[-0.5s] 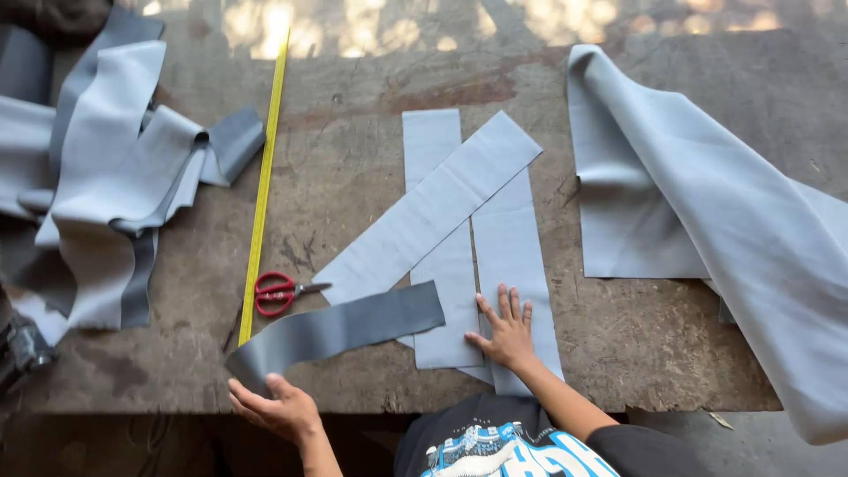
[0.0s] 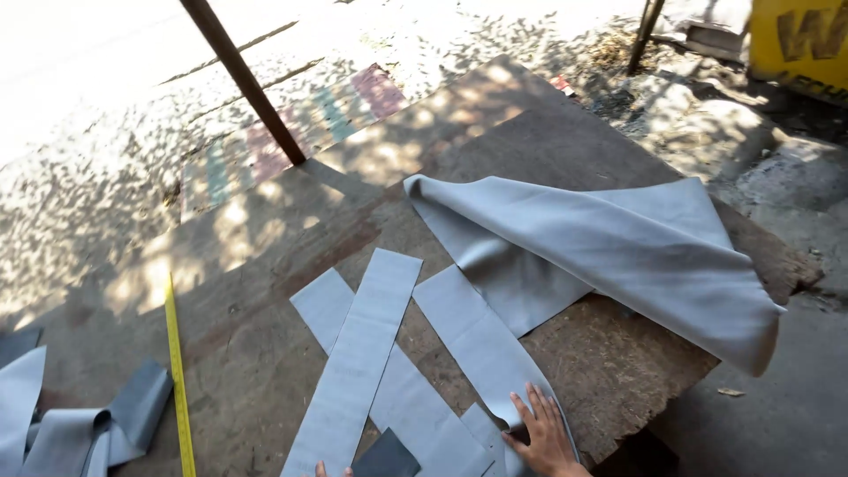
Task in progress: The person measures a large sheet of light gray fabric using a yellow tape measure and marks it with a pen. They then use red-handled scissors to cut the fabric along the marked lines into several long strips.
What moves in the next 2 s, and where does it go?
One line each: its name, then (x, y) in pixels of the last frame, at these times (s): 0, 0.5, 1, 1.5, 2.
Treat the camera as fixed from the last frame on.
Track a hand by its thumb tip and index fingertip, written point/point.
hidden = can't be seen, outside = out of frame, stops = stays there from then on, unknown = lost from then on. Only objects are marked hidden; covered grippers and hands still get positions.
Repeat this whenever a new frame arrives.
dark gray fabric strip: (383, 460) (383, 460) (383, 460) (383, 460) outside
light gray fabric strip: (357, 371) (362, 383) (363, 378) (384, 362) (392, 368)
right hand: (500, 431)/(511, 391) (503, 429)/(512, 392) (458, 447)/(447, 405) (451, 457)/(445, 427) (393, 387)/(400, 353)

